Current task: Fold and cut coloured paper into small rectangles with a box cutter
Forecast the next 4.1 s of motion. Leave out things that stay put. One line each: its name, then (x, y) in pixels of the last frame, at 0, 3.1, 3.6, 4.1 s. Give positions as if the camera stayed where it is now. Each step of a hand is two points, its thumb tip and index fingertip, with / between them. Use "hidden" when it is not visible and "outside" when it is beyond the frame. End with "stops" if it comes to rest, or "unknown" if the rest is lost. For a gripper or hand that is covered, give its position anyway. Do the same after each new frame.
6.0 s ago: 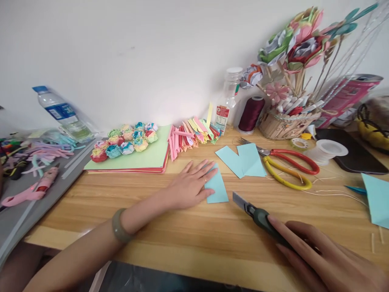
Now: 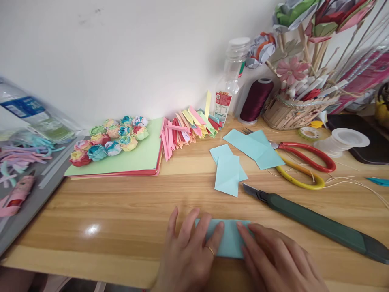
light blue paper piece: (225, 238) (199, 211) stops
left hand: (208, 230)/(223, 225) (198, 210)/(205, 188) stops

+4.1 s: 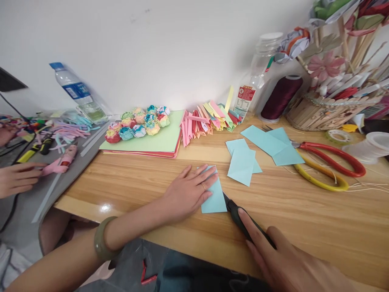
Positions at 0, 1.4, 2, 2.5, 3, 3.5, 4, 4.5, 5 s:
dark green box cutter: hidden (340, 227) (366, 181) (385, 200) (385, 200) (385, 200) (348, 171) (377, 181) outside
light blue paper piece: (213, 193) (227, 159) (233, 151) (244, 147) stops
light blue folded paper sheet: hidden outside outside hidden (295, 229) (262, 208) (205, 187) (182, 179) (206, 155)
left hand: (211, 192)/(218, 177) (231, 164)/(229, 146) (241, 175)/(241, 157) (246, 166)/(252, 151) (253, 221)/(292, 203) (220, 205)/(244, 188) (214, 212)/(221, 193) (184, 194)/(187, 186) (192, 166)/(201, 172)

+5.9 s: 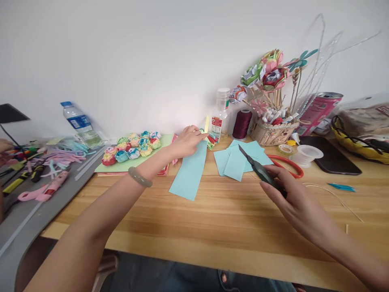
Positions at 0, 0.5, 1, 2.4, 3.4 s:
dark green box cutter: (266, 175) (240, 207) (241, 203) (245, 217) (237, 221)
light blue folded paper sheet: (190, 170) (202, 174) (203, 179) (206, 186) (207, 187)
left hand: (194, 145)/(209, 136) (182, 179)/(197, 183) (210, 175)/(214, 170) (204, 191)/(216, 182) (204, 194)/(214, 186)
right hand: (260, 181)/(259, 171) (245, 214)/(236, 201) (247, 208)/(239, 197) (252, 223)/(245, 213) (246, 241)/(238, 209)

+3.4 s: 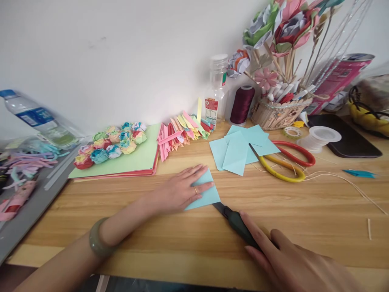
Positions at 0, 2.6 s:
dark green box cutter: (242, 227) (330, 198)
left hand: (200, 195)/(212, 184) (186, 174)/(184, 176)
right hand: (253, 249)/(242, 212) (270, 212)/(255, 193)

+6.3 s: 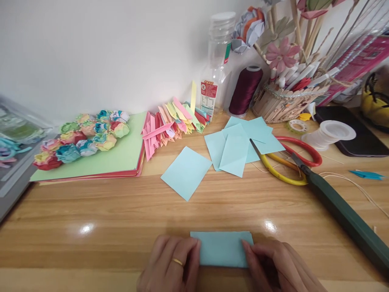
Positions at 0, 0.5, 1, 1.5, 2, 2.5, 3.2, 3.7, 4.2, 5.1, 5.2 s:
dark green box cutter: (343, 213) (343, 213) (343, 213) (343, 213) (343, 213) (343, 213) (343, 213) (343, 213) (329, 193) (263, 269) (261, 268)
light blue folded paper sheet: (222, 248) (221, 250) (228, 252) (222, 253) (196, 247) (191, 249) (182, 254) (204, 241) (218, 200) stops
light blue paper square: (187, 172) (187, 172) (187, 172) (187, 172) (187, 172) (187, 172) (155, 175) (171, 163) stops
left hand: (188, 239)/(197, 243) (190, 244)/(201, 241) (208, 262)/(218, 245) (201, 286)/(214, 261) (151, 279)/(182, 259) outside/(163, 271) outside/(191, 274) (198, 272)/(213, 244) (222, 208)/(218, 181) (216, 207)/(220, 179) (216, 207)/(219, 179)

